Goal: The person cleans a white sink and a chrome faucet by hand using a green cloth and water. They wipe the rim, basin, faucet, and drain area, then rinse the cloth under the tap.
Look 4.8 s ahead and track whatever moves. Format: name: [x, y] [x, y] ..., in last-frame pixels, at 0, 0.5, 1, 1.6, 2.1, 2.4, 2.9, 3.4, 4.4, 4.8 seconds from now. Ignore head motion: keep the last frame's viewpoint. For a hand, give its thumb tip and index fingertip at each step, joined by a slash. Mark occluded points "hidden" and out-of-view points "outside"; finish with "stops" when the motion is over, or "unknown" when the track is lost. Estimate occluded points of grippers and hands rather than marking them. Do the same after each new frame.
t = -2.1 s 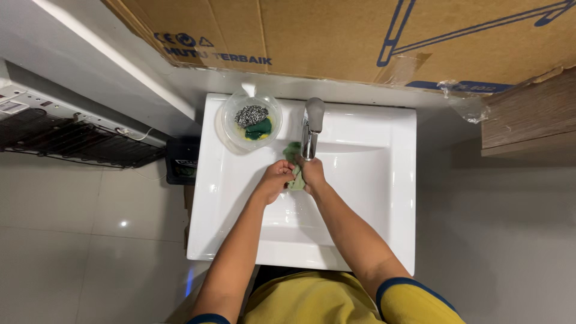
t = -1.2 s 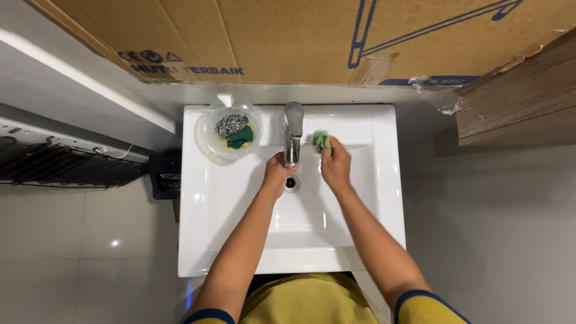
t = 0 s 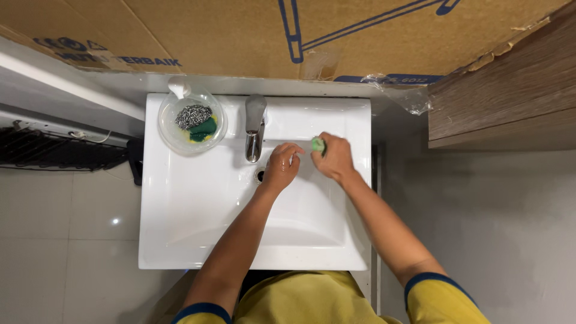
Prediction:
small light green cloth: [319, 145] [308, 141] [332, 129] [346, 129] [343, 133] [347, 133] [349, 154] [356, 195] [339, 248] [347, 218]
left hand: [295, 157]/[301, 152] [300, 157]/[303, 147] [315, 152]/[321, 132] [317, 154]/[322, 134] [320, 154]/[323, 135] [326, 158]/[329, 141] [327, 187]/[335, 169] [333, 213]/[341, 206] [319, 248]/[324, 242] [323, 253]/[332, 237]
right hand: [319, 151]/[319, 148] [310, 144]/[312, 140] [349, 139]/[332, 120] [333, 141]/[337, 120] [338, 157]/[345, 121] [338, 148]/[353, 113] [339, 168]/[357, 142] [347, 208]/[367, 185] [329, 262]/[343, 243] [345, 231]/[355, 209]

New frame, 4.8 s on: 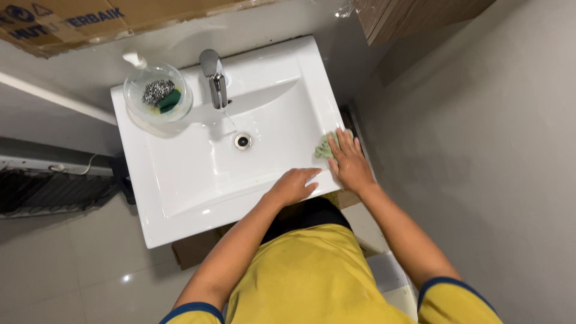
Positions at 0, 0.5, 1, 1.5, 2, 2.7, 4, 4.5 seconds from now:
small light green cloth: [327, 147] [326, 141] [331, 176] [293, 184] [315, 190] [285, 195] [238, 205] [274, 194]
left hand: [316, 184]/[320, 170] [313, 175]/[313, 168] [300, 181]/[304, 174] [279, 191]/[282, 175] [278, 196]/[279, 185] [269, 193]/[273, 183] [225, 207]/[226, 197] [223, 214]/[225, 201]
right hand: [330, 160]/[329, 135] [334, 155]/[323, 135] [341, 191]/[328, 177] [300, 187]/[292, 175] [327, 202]/[311, 191] [293, 202]/[280, 191] [242, 212]/[236, 196] [279, 205]/[270, 186]

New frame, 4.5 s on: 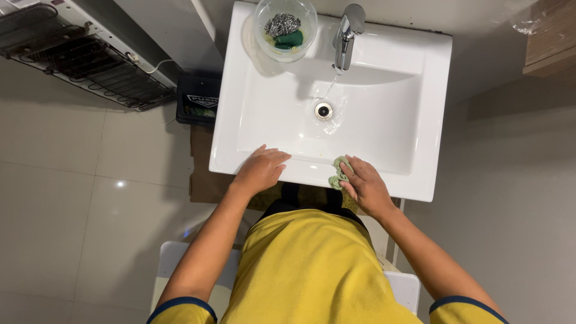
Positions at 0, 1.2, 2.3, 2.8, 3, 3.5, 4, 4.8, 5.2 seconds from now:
small light green cloth: [340, 172] [270, 148] [247, 145] [268, 134] [263, 142] [228, 154] [238, 144] [259, 141] [268, 142]
left hand: [282, 168]/[288, 157] [239, 155]/[253, 146] [231, 164]/[239, 151] [264, 162]/[260, 150] [262, 148]/[251, 136] [226, 165]/[220, 149] [245, 147]/[220, 129] [272, 145]/[280, 134] [277, 151]/[292, 141]
right hand: [340, 184]/[341, 163] [270, 151]/[274, 143] [244, 154]/[249, 141] [274, 143]/[271, 129] [272, 146]/[262, 131] [240, 160]/[234, 143] [260, 152]/[254, 141] [287, 146]/[283, 137] [312, 145]/[310, 138]

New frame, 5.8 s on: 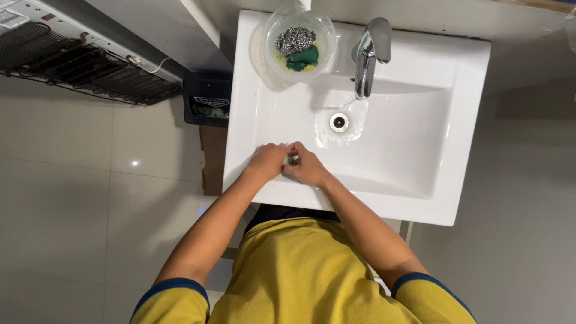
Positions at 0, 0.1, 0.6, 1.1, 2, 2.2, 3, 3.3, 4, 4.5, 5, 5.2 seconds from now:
small light green cloth: [288, 160] [280, 166] [284, 164] [341, 137] [358, 114] [355, 115] [339, 125] [320, 104] [349, 152] [357, 145] [366, 138] [368, 167]
left hand: [279, 164]/[280, 155] [279, 164]/[282, 146] [277, 155]/[281, 152] [291, 161]/[301, 154] [349, 104]/[355, 104] [339, 108]/[342, 111] [352, 104]/[359, 95] [343, 112]/[347, 110] [340, 131]/[339, 134] [332, 124]/[336, 117] [342, 119]/[342, 117] [339, 131]/[341, 129]
right hand: [283, 169]/[287, 151] [282, 167]/[285, 147] [275, 173]/[275, 158] [341, 143]/[342, 133] [354, 119]/[365, 115] [346, 116]/[359, 108] [339, 118]/[337, 113] [327, 117]/[326, 108] [369, 164]/[348, 149] [333, 136]/[331, 130] [380, 151]/[370, 133] [386, 176]/[370, 162]

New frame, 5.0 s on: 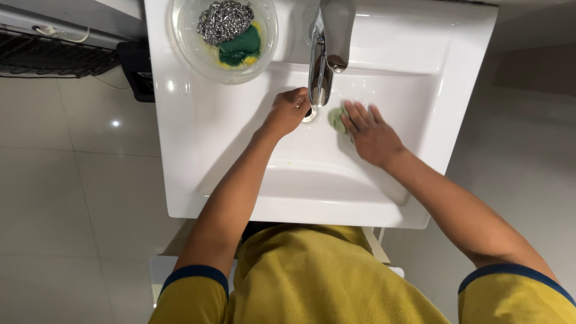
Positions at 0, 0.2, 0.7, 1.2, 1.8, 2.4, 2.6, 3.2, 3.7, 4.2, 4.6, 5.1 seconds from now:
small light green cloth: [340, 120] [342, 153] [276, 159] [309, 160] [242, 145] [260, 160] [229, 161] [242, 123] [243, 86] [316, 100] [330, 125] [294, 95]
left hand: [311, 100]/[311, 97] [307, 115]/[310, 112] [266, 137]/[277, 126] [252, 131]/[264, 124] [227, 132]/[236, 122] [222, 130]/[234, 123] [222, 133]/[228, 124] [208, 127]/[219, 114] [225, 125]/[233, 110] [274, 123]/[279, 98] [319, 97]/[324, 84] [293, 94]/[290, 94]
right hand: [355, 136]/[346, 114] [360, 164]/[344, 147] [296, 167]/[278, 161] [337, 168]/[309, 161] [252, 153]/[232, 142] [282, 163]/[256, 164] [249, 162]/[224, 163] [251, 139]/[239, 111] [252, 98]/[241, 70] [329, 115]/[316, 93] [340, 144]/[325, 121] [295, 107]/[293, 90]

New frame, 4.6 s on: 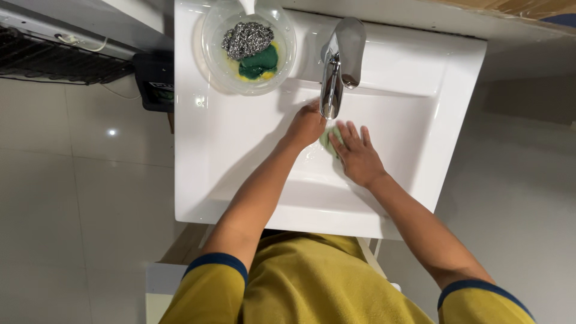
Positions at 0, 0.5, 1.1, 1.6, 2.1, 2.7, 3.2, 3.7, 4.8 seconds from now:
small light green cloth: [334, 140] [301, 111] [295, 165] [311, 99] [301, 95] [400, 98] [361, 97] [288, 97] [356, 161]
left hand: [324, 114]/[329, 102] [301, 110]/[298, 110] [292, 127]/[294, 124] [299, 122]/[303, 109] [304, 120]/[307, 107] [332, 110]/[337, 103] [327, 107]/[320, 110] [288, 116]/[288, 103] [326, 144]/[331, 125]
right hand: [343, 159]/[330, 136] [302, 122]/[301, 107] [313, 175]/[287, 163] [307, 119]/[312, 97] [315, 113]/[305, 97] [397, 113]/[402, 105] [364, 109]/[363, 100] [295, 125]/[289, 107] [370, 166]/[358, 158]

